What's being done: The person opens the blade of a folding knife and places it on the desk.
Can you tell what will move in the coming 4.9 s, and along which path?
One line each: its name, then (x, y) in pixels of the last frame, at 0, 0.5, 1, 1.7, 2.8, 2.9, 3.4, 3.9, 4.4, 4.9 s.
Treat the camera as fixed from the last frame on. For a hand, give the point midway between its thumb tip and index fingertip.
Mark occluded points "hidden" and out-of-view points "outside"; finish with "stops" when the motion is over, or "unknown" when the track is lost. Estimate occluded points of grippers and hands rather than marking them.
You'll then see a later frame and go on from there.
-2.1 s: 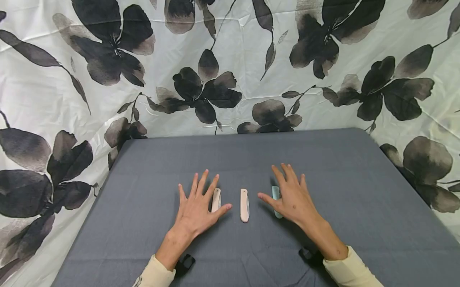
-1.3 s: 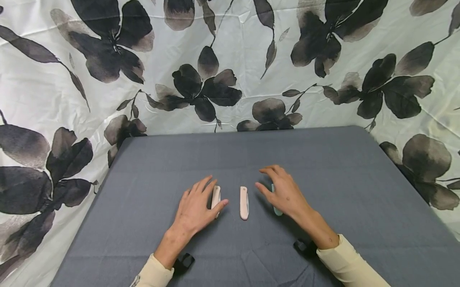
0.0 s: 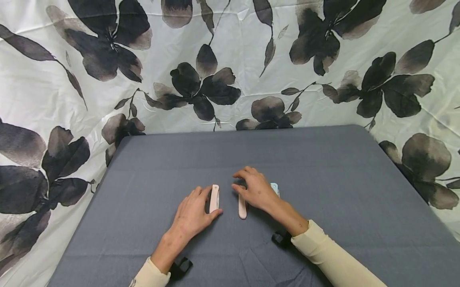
pale peach folding knife: (214, 199) (214, 199) (214, 199) (214, 200) (212, 189) stops
left hand: (221, 200) (220, 201) (218, 204) (219, 208) (219, 196) (219, 195) (215, 186) stops
right hand: (238, 182) (231, 182) (226, 184) (222, 189) (220, 179) (220, 179) (218, 180) (218, 182) (219, 181) (224, 178)

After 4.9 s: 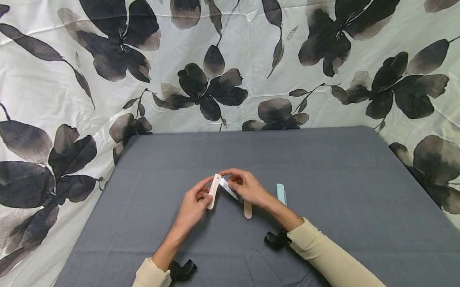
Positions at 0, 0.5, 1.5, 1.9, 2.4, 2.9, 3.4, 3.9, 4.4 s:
pale peach folding knife: (214, 190) (214, 188) (214, 194) (213, 194) (214, 193) (216, 193) (217, 194) (218, 198) (218, 202)
left hand: (218, 188) (218, 185) (217, 194) (218, 194) (216, 195) (219, 195) (220, 197) (221, 202) (220, 206)
right hand: (229, 180) (231, 182) (232, 187) (233, 186) (233, 184) (236, 182) (236, 183) (236, 186) (236, 190)

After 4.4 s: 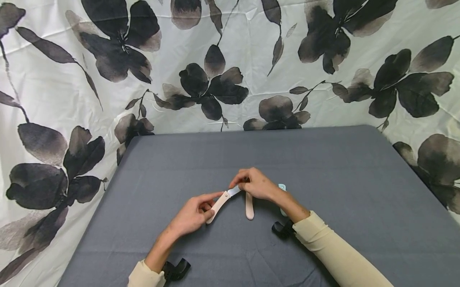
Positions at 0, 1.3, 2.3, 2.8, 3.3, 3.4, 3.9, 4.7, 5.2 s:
right hand: (239, 187) (236, 178) (236, 170) (235, 171) (234, 171) (235, 171) (234, 174) (231, 177) (231, 176)

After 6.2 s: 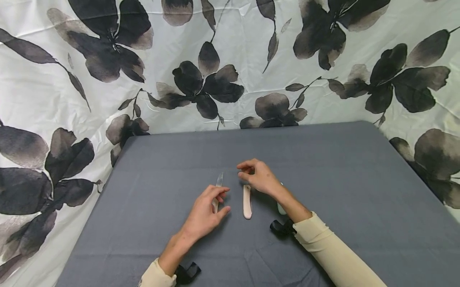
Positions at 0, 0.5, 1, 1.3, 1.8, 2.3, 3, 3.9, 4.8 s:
pale pink folding knife: (247, 202) (247, 202) (246, 199) (245, 199) (246, 199) (246, 201) (245, 192) (240, 187) (236, 186)
left hand: (235, 200) (245, 206) (248, 207) (249, 206) (251, 207) (251, 207) (250, 199) (243, 186) (240, 183)
right hand: (244, 172) (252, 176) (253, 179) (252, 184) (250, 185) (250, 187) (250, 179) (246, 173) (244, 180)

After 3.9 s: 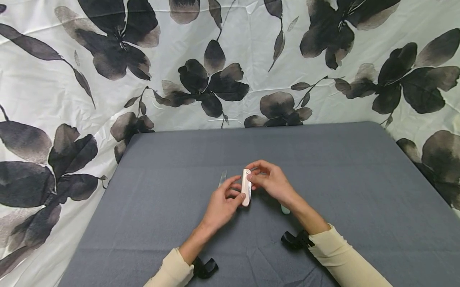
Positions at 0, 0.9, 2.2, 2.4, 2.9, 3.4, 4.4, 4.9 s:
right hand: (251, 173) (250, 180) (250, 182) (250, 184) (252, 185) (251, 181) (255, 183) (257, 181)

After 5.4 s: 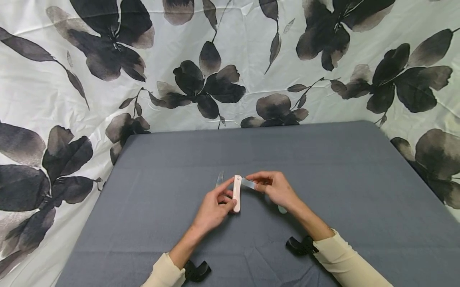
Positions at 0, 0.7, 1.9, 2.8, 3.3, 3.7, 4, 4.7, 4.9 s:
pale pink folding knife: (237, 191) (237, 193) (239, 199) (241, 201) (240, 200) (242, 202) (244, 204) stops
left hand: (241, 190) (241, 194) (242, 201) (244, 204) (243, 203) (244, 205) (245, 207) stops
right hand: (256, 182) (258, 183) (260, 187) stops

